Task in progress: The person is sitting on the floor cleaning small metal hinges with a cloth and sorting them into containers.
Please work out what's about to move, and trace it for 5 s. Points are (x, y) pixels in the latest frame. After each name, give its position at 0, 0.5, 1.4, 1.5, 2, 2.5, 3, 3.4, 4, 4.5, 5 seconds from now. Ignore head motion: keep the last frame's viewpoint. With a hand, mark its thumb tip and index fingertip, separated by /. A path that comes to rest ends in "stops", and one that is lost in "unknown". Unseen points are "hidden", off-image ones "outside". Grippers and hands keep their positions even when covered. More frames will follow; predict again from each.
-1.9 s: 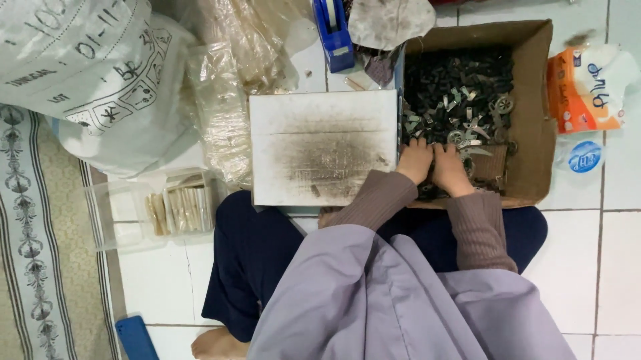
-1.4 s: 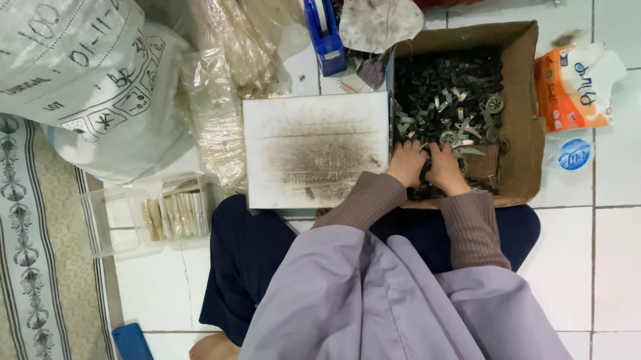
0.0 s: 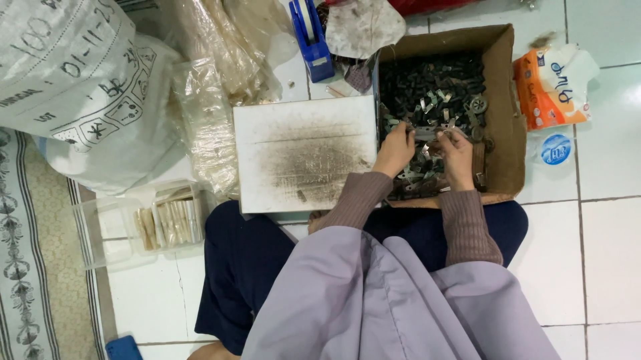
curved flat metal piece: (426, 132) (429, 128) (428, 129) (421, 129) (320, 159) (315, 157) (317, 153) (317, 153) (317, 153) (317, 153) hidden
curved flat metal piece: hidden hidden hidden hidden hidden hidden hidden hidden (425, 129) (424, 128) (327, 148)
left hand: (410, 131)/(407, 128) (413, 128)/(415, 122) (419, 133)/(423, 125) (411, 131)/(415, 126) (314, 165)/(309, 156) (308, 167)/(303, 159) (412, 149)/(418, 138) (406, 150)/(406, 134) (413, 140)/(414, 124) (411, 131)/(417, 122) (308, 158)/(308, 148)
right hand: (438, 133)/(437, 129) (422, 137)/(449, 118) (429, 132)/(430, 128) (420, 131)/(426, 124) (325, 163)/(326, 156) (319, 163)/(320, 153) (416, 126)/(417, 121) (411, 144)/(418, 124) (430, 135)/(424, 128) (432, 125)/(429, 125) (333, 152)/(331, 148)

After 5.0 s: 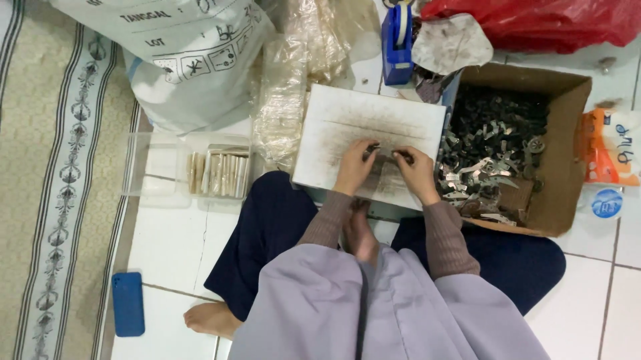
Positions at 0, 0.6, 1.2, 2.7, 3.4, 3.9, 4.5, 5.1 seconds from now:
curved flat metal piece: (387, 151) (376, 154) (374, 151) (374, 151) hidden hidden hidden hidden
curved flat metal piece: hidden hidden hidden (466, 156) (369, 148) (372, 147) (379, 147) (379, 147)
left hand: (375, 152)/(377, 142) (366, 158)/(365, 147) (466, 167)/(470, 150) (463, 158)/(460, 153) (361, 151)/(354, 145) (365, 148)/(359, 140) (470, 170)/(475, 154) (458, 175)/(458, 175)
right hand: (396, 154)/(395, 150) (380, 152)/(385, 150) (483, 146)/(484, 141) (480, 160)/(480, 155) (375, 151)/(385, 138) (407, 145)/(406, 142) (476, 168)/(477, 159) (477, 175)/(473, 165)

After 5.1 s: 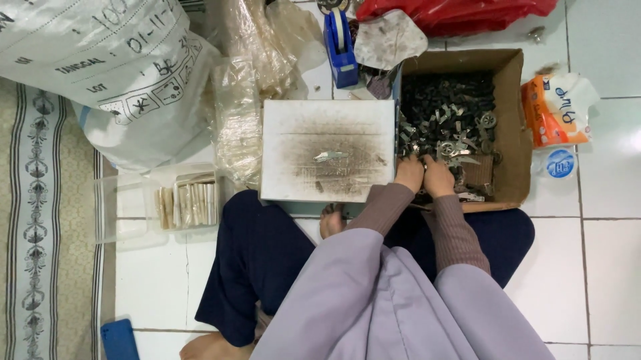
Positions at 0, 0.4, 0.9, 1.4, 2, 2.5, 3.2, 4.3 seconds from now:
curved flat metal piece: hidden hidden hidden (433, 148) (327, 154) stops
left hand: (413, 167)/(413, 168) (413, 172)/(416, 168) (415, 163)/(417, 146) (421, 153)/(425, 140) (316, 156)/(311, 155) (319, 160)/(312, 150) (422, 173)/(425, 159) (427, 158)/(424, 149)
right hand: (428, 165)/(424, 156) (431, 175)/(434, 154) (432, 156)/(448, 148) (424, 154)/(426, 149) (332, 156)/(329, 151) (326, 157)/(324, 150) (434, 183)/(434, 162) (430, 160)/(435, 155)

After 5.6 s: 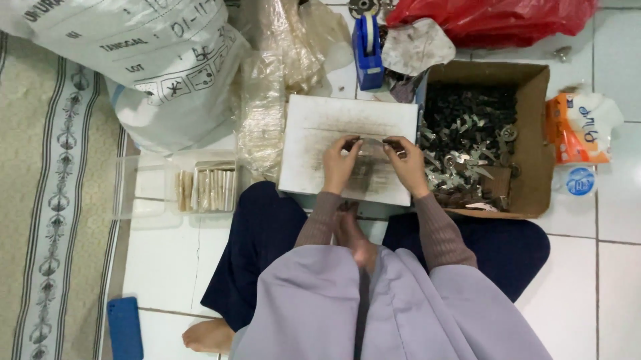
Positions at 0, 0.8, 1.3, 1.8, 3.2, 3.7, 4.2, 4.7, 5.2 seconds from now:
curved flat metal piece: (372, 145) (349, 152) stops
left hand: (362, 143)/(358, 137) (348, 160)/(339, 143) (345, 156)/(338, 141) (443, 191)/(443, 187) (431, 186)/(428, 186) (436, 180)/(433, 180) (452, 165)/(448, 156) (460, 168)/(458, 150) (464, 178)/(459, 157)
right hand: (384, 148)/(384, 141) (353, 157)/(355, 142) (364, 151)/(368, 137) (446, 195)/(446, 189) (445, 195)/(446, 185) (450, 183)/(446, 177) (460, 165)/(460, 165) (462, 166)/(467, 157) (471, 163)/(471, 165)

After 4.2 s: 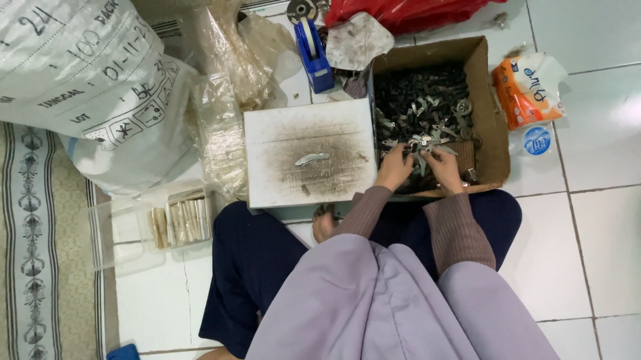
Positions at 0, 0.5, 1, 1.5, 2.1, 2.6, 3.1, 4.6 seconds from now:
curved flat metal piece: (418, 148) (419, 148) (421, 147) (422, 145) (345, 154) stops
left hand: (410, 154)/(406, 146) (417, 157)/(413, 140) (424, 166)/(415, 146) (415, 152)/(412, 143) (336, 159)/(334, 150) (332, 161)/(331, 153) (334, 161)/(332, 151) (414, 145)/(412, 142)
right hand: (421, 152)/(421, 152) (421, 154)/(424, 144) (430, 149)/(430, 151) (432, 149)/(430, 145) (353, 160)/(354, 148) (351, 160)/(354, 152) (392, 142)/(398, 136) (418, 152)/(417, 145)

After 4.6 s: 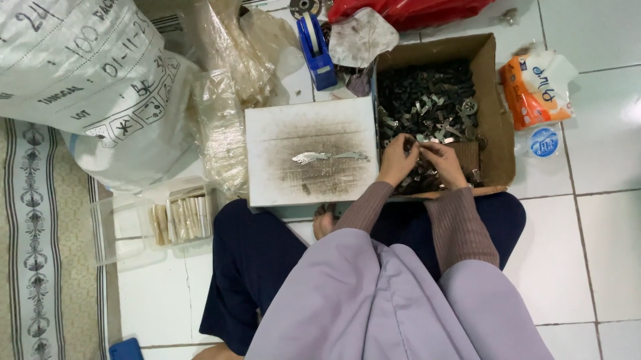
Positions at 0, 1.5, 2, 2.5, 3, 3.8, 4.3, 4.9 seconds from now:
curved flat metal piece: (419, 145) (351, 158) (355, 155) stops
left hand: (415, 143)/(413, 140) (340, 162)/(338, 154) (344, 164)/(345, 150) (415, 180)/(417, 164) (409, 173)/(412, 167) (406, 173)/(410, 160) (412, 163)/(415, 159) (416, 145)/(413, 143)
right hand: (420, 151)/(419, 144) (359, 163)/(353, 156) (373, 153)/(374, 140) (425, 171)/(435, 154) (423, 169)/(432, 158) (419, 174)/(422, 163) (425, 170)/(425, 162) (427, 148)/(428, 147)

